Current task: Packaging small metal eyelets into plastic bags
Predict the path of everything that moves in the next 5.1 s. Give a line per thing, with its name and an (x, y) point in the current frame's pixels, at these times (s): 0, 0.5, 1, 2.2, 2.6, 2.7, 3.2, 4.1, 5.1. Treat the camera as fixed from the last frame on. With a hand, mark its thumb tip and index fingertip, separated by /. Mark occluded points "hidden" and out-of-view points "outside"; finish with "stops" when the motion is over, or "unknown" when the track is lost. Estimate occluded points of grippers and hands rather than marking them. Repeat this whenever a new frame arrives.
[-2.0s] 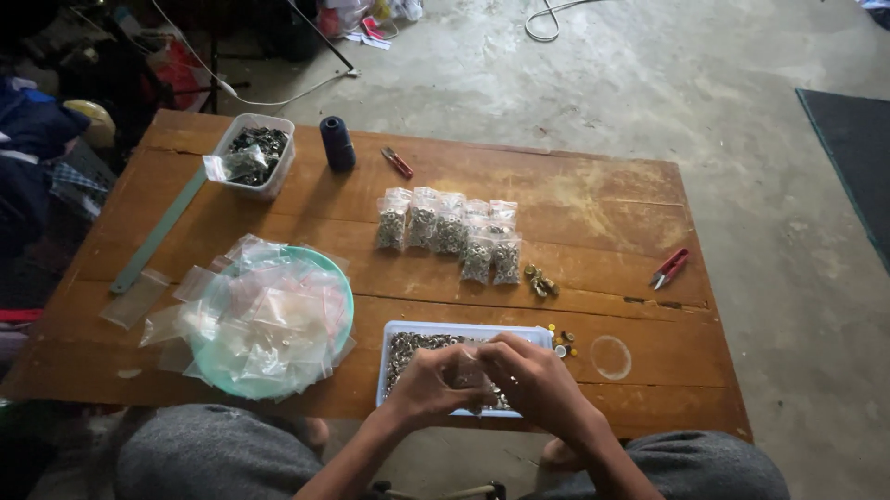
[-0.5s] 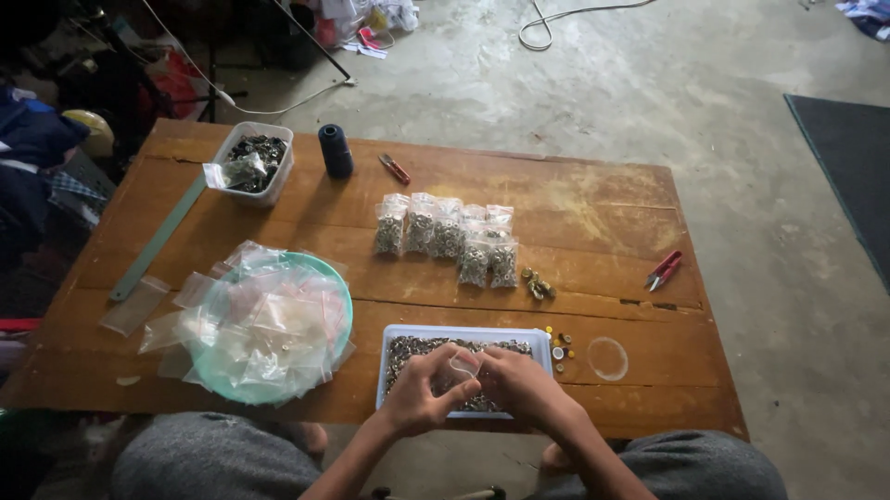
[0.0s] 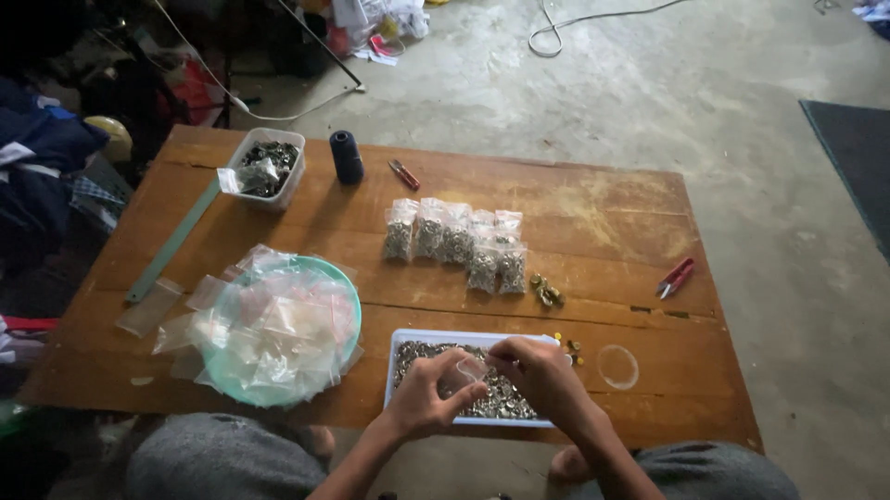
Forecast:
right hand: (489, 363)/(496, 361) (486, 364)/(486, 363) (483, 403)/(485, 388) (483, 389)/(498, 399) (478, 388)/(481, 383) (484, 389)/(481, 377) (488, 389)/(473, 365) (497, 391)/(486, 381) (483, 371)/(481, 365)

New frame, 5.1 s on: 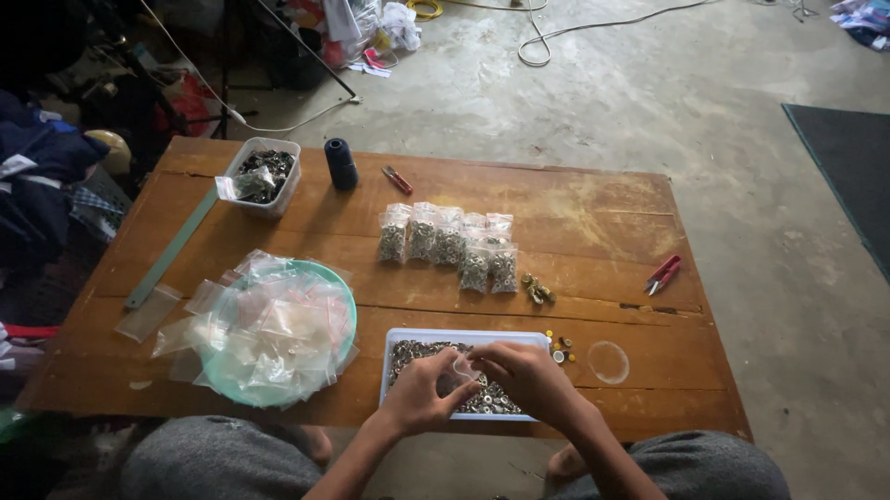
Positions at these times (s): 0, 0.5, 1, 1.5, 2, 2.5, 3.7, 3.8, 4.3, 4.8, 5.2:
left hand: (479, 386)/(462, 377) (478, 378)/(467, 361) (478, 381)/(466, 364) (481, 393)/(463, 373) (480, 392)/(464, 379) (480, 393)/(459, 382) (479, 395)/(471, 378) (479, 394)/(469, 379) (480, 395)/(472, 377) (483, 391)/(471, 374) (476, 394)/(480, 361)
right hand: (475, 366)/(473, 360) (488, 391)/(486, 377) (495, 383)/(481, 375) (488, 377)/(493, 369) (480, 377)/(481, 369) (476, 376)/(487, 372) (476, 380)/(486, 379) (476, 379)/(485, 378) (479, 374)/(480, 371) (468, 377)/(472, 370) (482, 372)/(479, 365)

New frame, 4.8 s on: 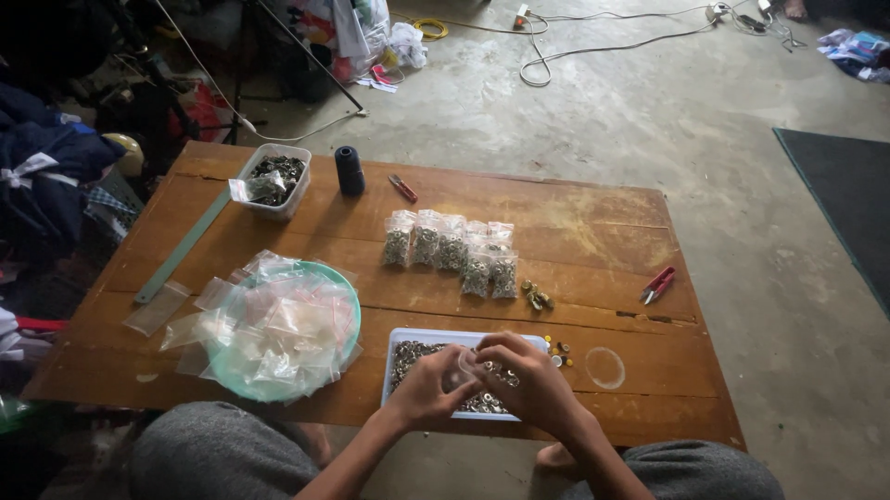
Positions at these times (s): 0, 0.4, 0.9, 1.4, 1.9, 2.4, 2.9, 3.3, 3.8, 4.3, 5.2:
small clear zip bag: (463, 369) (466, 370) (466, 361) (459, 351) (453, 353) (456, 363) (462, 370) (465, 369) (467, 367) (463, 362) (463, 361)
left hand: (485, 386)/(473, 370) (477, 389)/(482, 358) (475, 382)/(478, 353) (474, 375)/(467, 364) (467, 366)/(461, 347) (476, 377)/(472, 364) (477, 382)/(472, 368) (478, 380)/(477, 365) (475, 373)/(476, 368) (468, 366)/(468, 370) (473, 387)/(468, 355)
right hand: (471, 370)/(475, 364) (484, 367)/(481, 359) (504, 355)/(487, 339) (482, 394)/(478, 380) (493, 380)/(493, 382) (481, 358)/(484, 356) (476, 359)/(473, 358) (477, 362)/(472, 359) (479, 358)/(484, 354) (484, 358)/(497, 372) (493, 375)/(495, 377)

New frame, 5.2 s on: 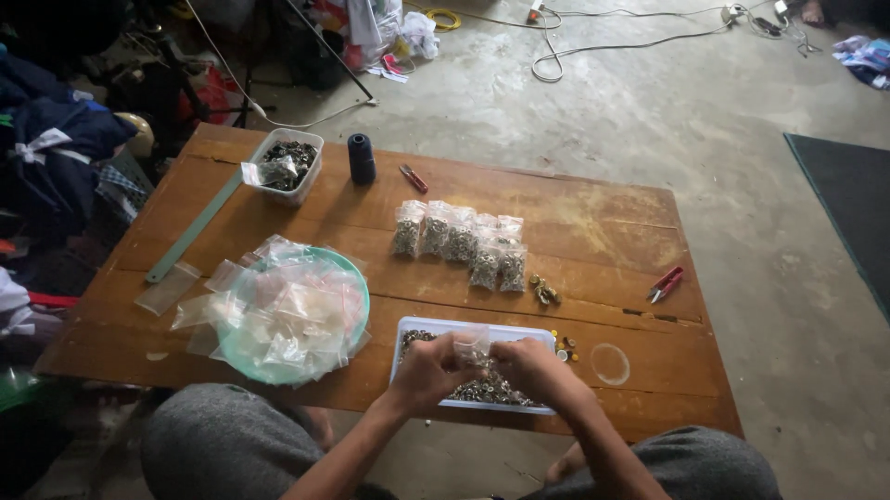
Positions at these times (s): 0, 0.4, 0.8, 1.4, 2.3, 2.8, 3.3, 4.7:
left hand: (481, 376)/(476, 344) (475, 360)/(465, 355) (488, 382)/(480, 358) (495, 378)/(483, 358) (489, 364)/(485, 348) (490, 355)/(485, 340) (489, 357)/(487, 338) (490, 364)/(484, 354)
right hand: (499, 366)/(501, 368) (515, 352)/(509, 350) (500, 351)/(495, 342) (501, 358)/(493, 351) (493, 354)/(486, 341) (487, 342)/(469, 329) (485, 342)/(477, 337) (509, 334)/(507, 293)

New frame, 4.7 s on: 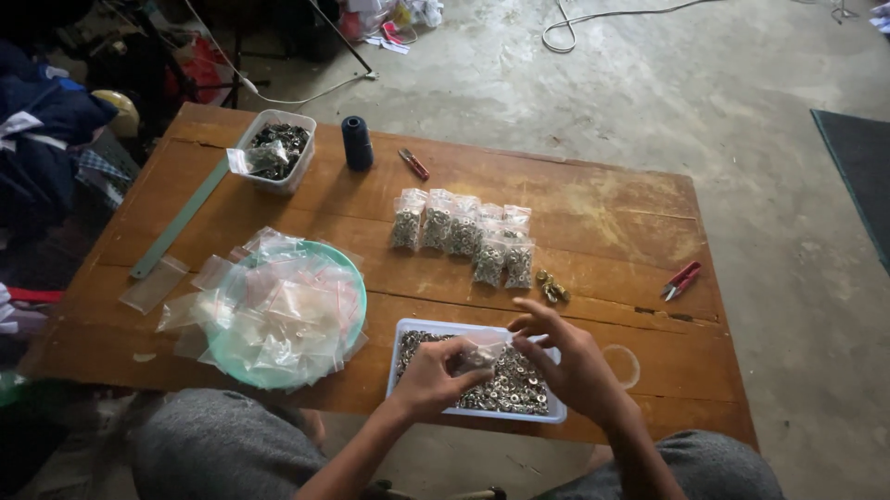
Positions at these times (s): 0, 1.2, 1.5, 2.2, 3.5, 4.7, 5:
small clear zip bag: (480, 353) (470, 337) (466, 338) (465, 351) (477, 361) stops
left hand: (494, 377)/(488, 364) (483, 360)/(472, 346) (481, 358)/(483, 329) (488, 366)/(476, 346) (489, 368)/(480, 360) stops
right hand: (516, 347)/(514, 303) (499, 367)/(489, 361) (497, 364)/(496, 367) (497, 361)/(504, 364) (489, 356)/(487, 348) stops

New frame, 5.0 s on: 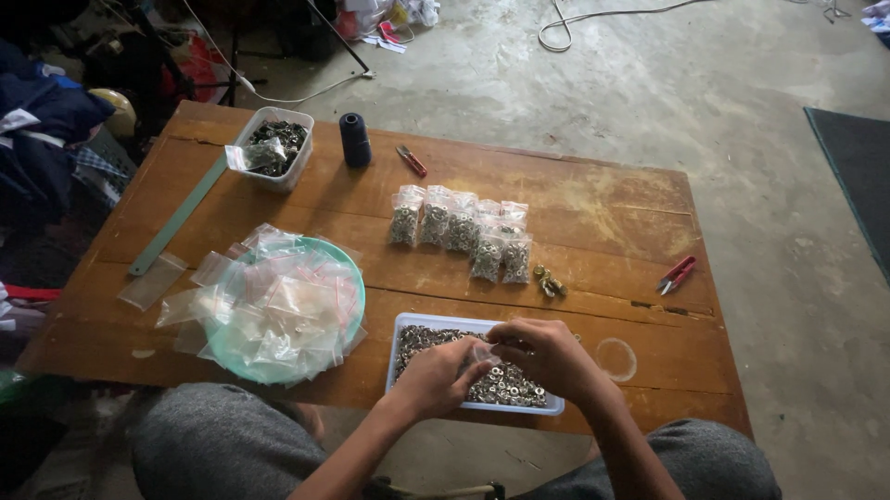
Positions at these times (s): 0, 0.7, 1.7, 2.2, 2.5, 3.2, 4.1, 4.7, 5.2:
small clear zip bag: (480, 357) (480, 356) (487, 361) (484, 355) (472, 334) (467, 339) (477, 354) (468, 347) (451, 328)
left hand: (489, 365)/(484, 352) (490, 365)/(484, 356) (494, 369)/(490, 357) (494, 364)/(494, 360) (485, 357)/(480, 323) (483, 352)/(479, 336) (493, 371)/(478, 351) (489, 365)/(482, 346) (484, 348)/(468, 312)
right hand: (491, 353)/(492, 343) (495, 349)/(493, 343) (502, 346)/(482, 338) (513, 338)/(491, 328) (518, 358)/(509, 350) (498, 368)/(505, 375) (510, 346)/(497, 340) (513, 341)/(505, 335) (504, 343)/(498, 336)

